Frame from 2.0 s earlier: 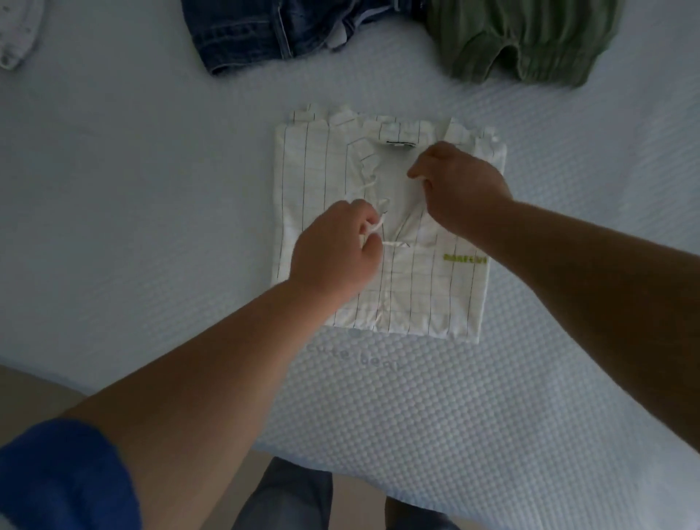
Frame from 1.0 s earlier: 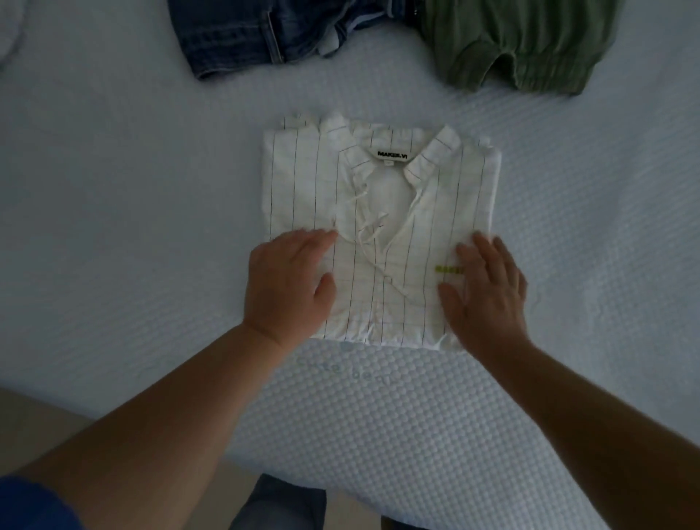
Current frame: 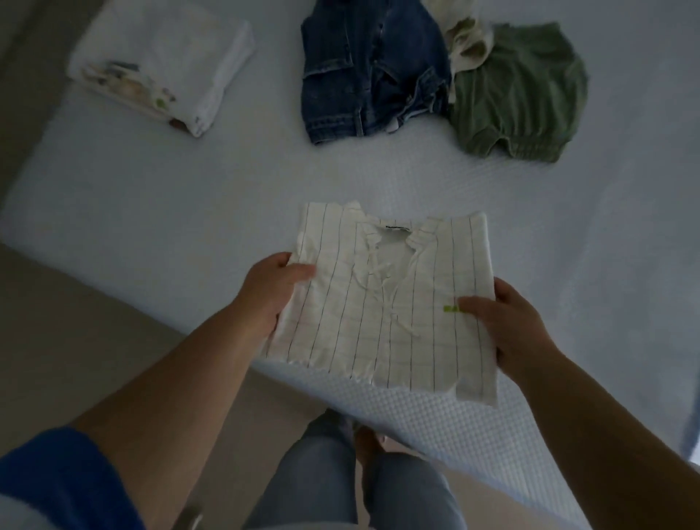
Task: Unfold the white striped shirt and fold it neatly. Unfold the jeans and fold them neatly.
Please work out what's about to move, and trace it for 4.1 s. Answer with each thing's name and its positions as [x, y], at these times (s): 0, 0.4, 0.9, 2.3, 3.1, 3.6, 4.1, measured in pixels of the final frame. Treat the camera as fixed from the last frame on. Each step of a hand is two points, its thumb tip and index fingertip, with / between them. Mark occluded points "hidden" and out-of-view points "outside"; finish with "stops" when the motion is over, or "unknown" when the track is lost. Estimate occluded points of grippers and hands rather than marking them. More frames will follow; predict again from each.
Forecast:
white striped shirt: [387, 304] [297, 347] [1, 212] [140, 37] [149, 26] stops
blue jeans: [372, 68] [372, 68] [372, 68] [372, 68] [372, 68] [359, 54] [276, 75]
left hand: [316, 264]/[318, 259] [212, 304]/[215, 301] outside [83, 54]/[80, 42] [247, 172]/[260, 154] [262, 170]/[268, 158] [202, 153]/[229, 143]
right hand: [457, 301]/[463, 278] [385, 319]/[388, 290] [120, 212]/[142, 201] [195, 76]/[214, 74] [310, 143]/[339, 112] [306, 140]/[318, 136] [214, 182]/[259, 225]

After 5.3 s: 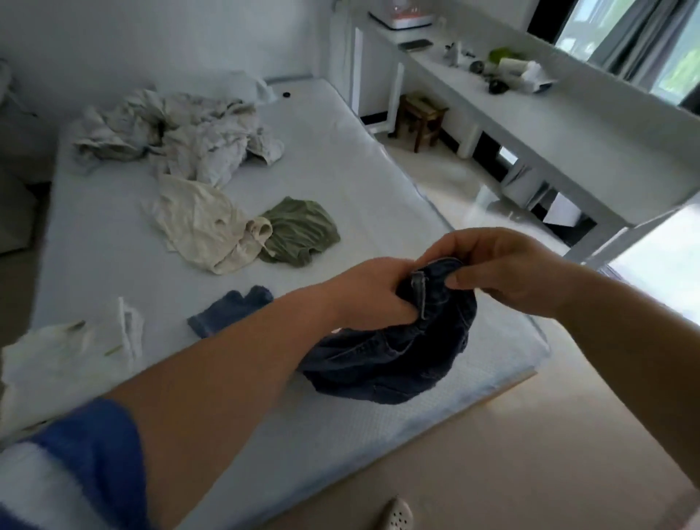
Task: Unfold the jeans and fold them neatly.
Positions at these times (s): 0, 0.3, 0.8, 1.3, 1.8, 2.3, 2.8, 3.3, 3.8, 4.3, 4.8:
blue jeans: [383, 355] [457, 328] [441, 289] [444, 286] [409, 292] [401, 271] [497, 91] [533, 135] [409, 255] [317, 310] [290, 327]
left hand: [415, 308]/[432, 295] [444, 284]/[441, 281] [409, 207]/[412, 204] [478, 177]/[467, 179] [366, 186]/[347, 195] [313, 182]/[308, 198] outside [473, 13]/[484, 6] [296, 237]/[307, 240] [211, 316]/[215, 319] [188, 358]/[191, 349]
right hand: [446, 287]/[427, 273] [570, 210]/[556, 187] [532, 171]/[533, 144] [482, 228]/[475, 228] [486, 251]/[493, 246] [491, 152]/[486, 153] outside [697, 87]/[693, 55] [422, 323]/[420, 304] [287, 411]/[285, 401] [224, 440]/[229, 436]

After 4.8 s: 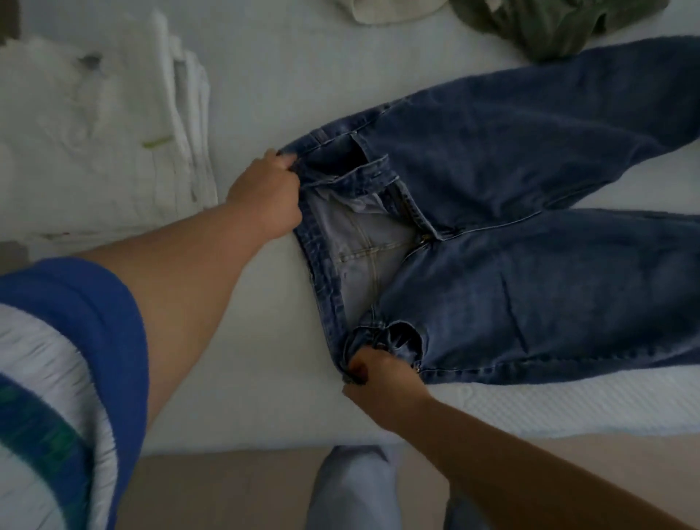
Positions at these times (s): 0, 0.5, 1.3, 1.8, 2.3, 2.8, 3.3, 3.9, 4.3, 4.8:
blue jeans: [514, 224] [502, 223] [510, 224] [492, 228] [499, 227] [509, 224] [546, 241] [609, 273] [645, 280] [647, 293]
left hand: [292, 204]/[295, 184] [368, 299]/[362, 321] [367, 271]/[355, 283] [338, 256]/[341, 267] [323, 252]/[318, 270] [298, 248]/[293, 270] [499, 351]/[487, 331] [616, 361]/[607, 341] [638, 361]/[638, 360] [662, 379]/[652, 360]
right hand: [342, 381]/[348, 374] [402, 272]/[401, 253] [419, 250]/[414, 209] [379, 255]/[367, 236] [431, 282]/[425, 256] [496, 338]/[489, 321] [623, 388]/[614, 367] outside outside outside

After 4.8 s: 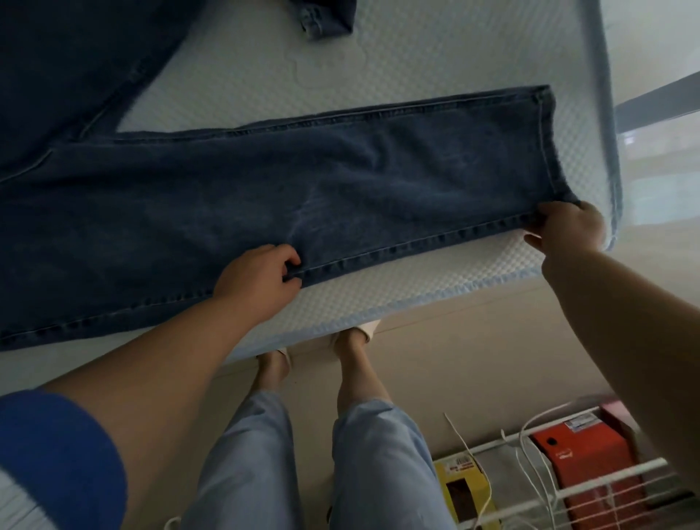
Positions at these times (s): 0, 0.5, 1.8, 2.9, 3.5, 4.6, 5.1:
blue jeans: [175, 186] [265, 206] [136, 140] [70, 58] [144, 85] [248, 87] [296, 70]
left hand: [297, 274]/[295, 257] [292, 144]/[285, 122] [297, 179]/[294, 114] outside outside outside outside
right hand: [539, 212]/[539, 204] [524, 130]/[540, 142] [392, 158]/[411, 110] outside outside outside outside

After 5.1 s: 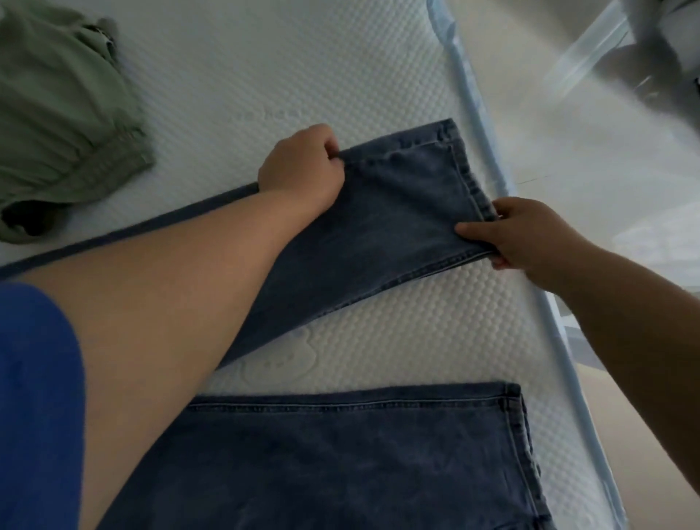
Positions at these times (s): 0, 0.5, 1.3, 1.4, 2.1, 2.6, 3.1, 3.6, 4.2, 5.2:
blue jeans: [257, 328] [150, 381] [150, 381] [150, 381] [150, 381] [152, 379] [110, 410] [52, 460] outside outside
left hand: [336, 153]/[335, 150] [255, 301]/[244, 257] outside outside outside outside outside outside outside outside
right hand: [450, 222]/[463, 223] [381, 292]/[387, 242] [24, 306]/[41, 269] [23, 294]/[40, 257] outside outside outside outside outside outside/[14, 303]

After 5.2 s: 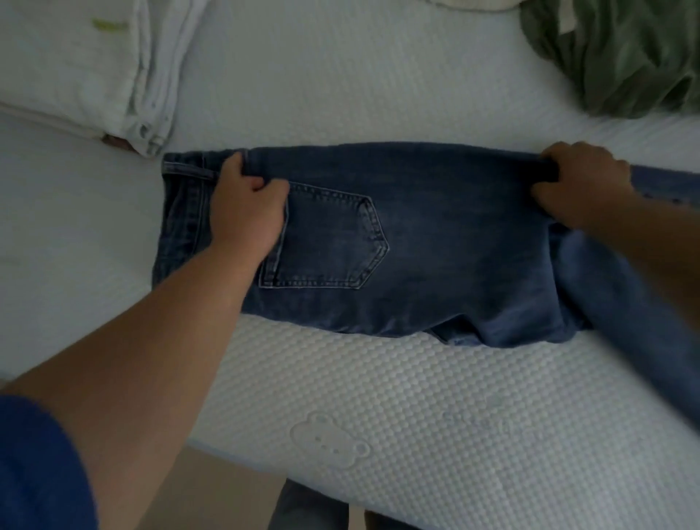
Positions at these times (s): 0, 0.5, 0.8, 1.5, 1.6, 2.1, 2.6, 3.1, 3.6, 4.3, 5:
blue jeans: [492, 240] [522, 254] [548, 252] outside outside outside outside [697, 276] [581, 254] [559, 263] [546, 267]
left hand: [278, 174]/[252, 156] [416, 295]/[415, 275] [546, 292]/[544, 272] outside outside outside outside outside [485, 344]/[447, 298] [458, 354]/[455, 351] [436, 306]/[430, 273]
right hand: [533, 187]/[542, 164] [634, 371]/[657, 341] outside outside outside outside outside outside [603, 385]/[593, 356] [554, 343]/[560, 312] [542, 333]/[552, 292]

